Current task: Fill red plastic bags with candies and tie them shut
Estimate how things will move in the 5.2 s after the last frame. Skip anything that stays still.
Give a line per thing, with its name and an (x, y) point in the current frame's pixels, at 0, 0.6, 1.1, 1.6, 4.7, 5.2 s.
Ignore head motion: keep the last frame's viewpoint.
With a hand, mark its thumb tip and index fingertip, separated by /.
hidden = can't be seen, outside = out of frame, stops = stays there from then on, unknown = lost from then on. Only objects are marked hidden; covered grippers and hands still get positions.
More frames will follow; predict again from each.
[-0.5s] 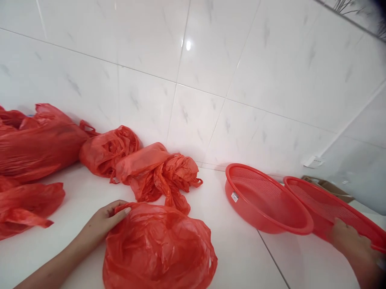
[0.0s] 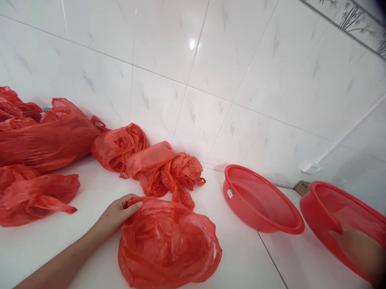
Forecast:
red plastic bag: (168, 243) (167, 245) (151, 248) (168, 243) (162, 241) (163, 243)
red plastic colander basket: hidden (235, 202) (206, 246) (264, 234) outside outside
handful of wrapped candies: hidden (226, 213) (211, 253) (255, 237) hidden (255, 259)
left hand: (144, 204)/(144, 206) (141, 205)/(139, 210) (141, 210)/(140, 211) (140, 209)/(141, 209) (135, 205)/(137, 204) (136, 205)/(137, 204)

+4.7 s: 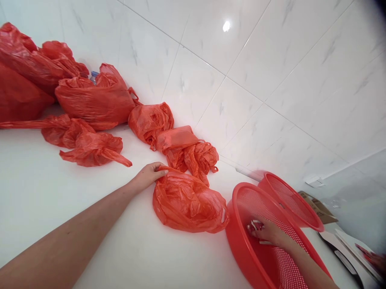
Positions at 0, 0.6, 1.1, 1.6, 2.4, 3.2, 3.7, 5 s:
handful of wrapped candies: hidden (257, 233) (271, 238) (250, 195) (188, 192) (190, 198) stops
left hand: (170, 172)/(168, 172) (170, 172)/(167, 172) (169, 172)/(167, 172) (169, 172)/(167, 172) (171, 173)/(168, 173) (171, 174)/(168, 174) (172, 174)/(170, 173) (156, 191)/(159, 182)

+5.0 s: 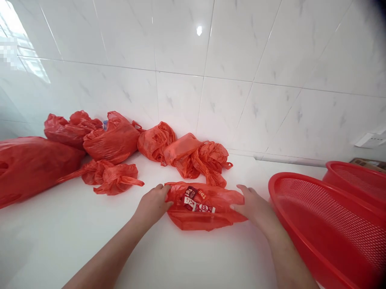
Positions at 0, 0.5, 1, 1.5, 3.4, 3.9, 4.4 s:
red plastic bag: (204, 207) (205, 188) (202, 183) (204, 182) (199, 203) (205, 209) (205, 210)
left hand: (172, 201)/(173, 192) (168, 145)/(164, 147) (162, 159)/(154, 142) (188, 173)/(185, 160) (189, 178)/(194, 177) (200, 190)/(202, 179) (197, 185)/(199, 188)
right hand: (235, 202)/(237, 189) (247, 173)/(247, 176) (255, 166)/(259, 155) (233, 165)/(238, 162) (200, 179)/(196, 174) (204, 177)/(206, 190) (206, 177)/(203, 188)

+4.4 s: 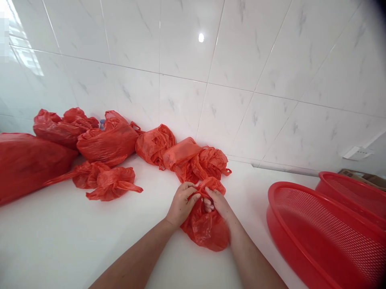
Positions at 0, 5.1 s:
left hand: (198, 193)/(199, 196) outside
right hand: (207, 185)/(203, 196) (207, 192)/(210, 181)

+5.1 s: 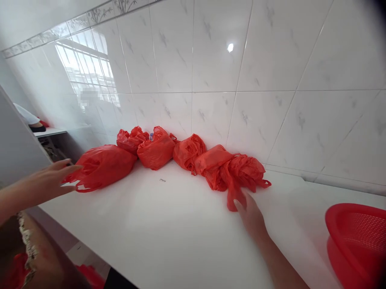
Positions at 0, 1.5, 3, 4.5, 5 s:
red plastic bag: (235, 191) (217, 212) (240, 202) (239, 212) (235, 222)
left hand: (82, 182)/(80, 171) (216, 201)/(213, 200) (212, 200)/(218, 207) (223, 207)/(224, 209) (219, 234)/(234, 215)
right hand: (238, 200)/(242, 190) (228, 200)/(226, 196) (262, 199)/(259, 198) unknown

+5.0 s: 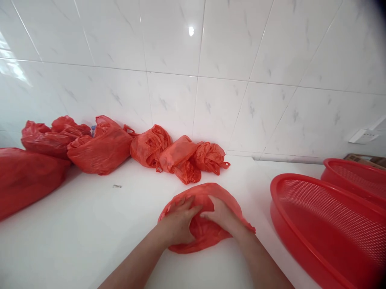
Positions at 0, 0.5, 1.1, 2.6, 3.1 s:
red plastic bag: (204, 215) (205, 214) (203, 207) stops
right hand: (205, 211)/(201, 203) (206, 217)/(206, 202) (214, 193)/(216, 182) (246, 236)/(239, 234) (249, 256)/(242, 252)

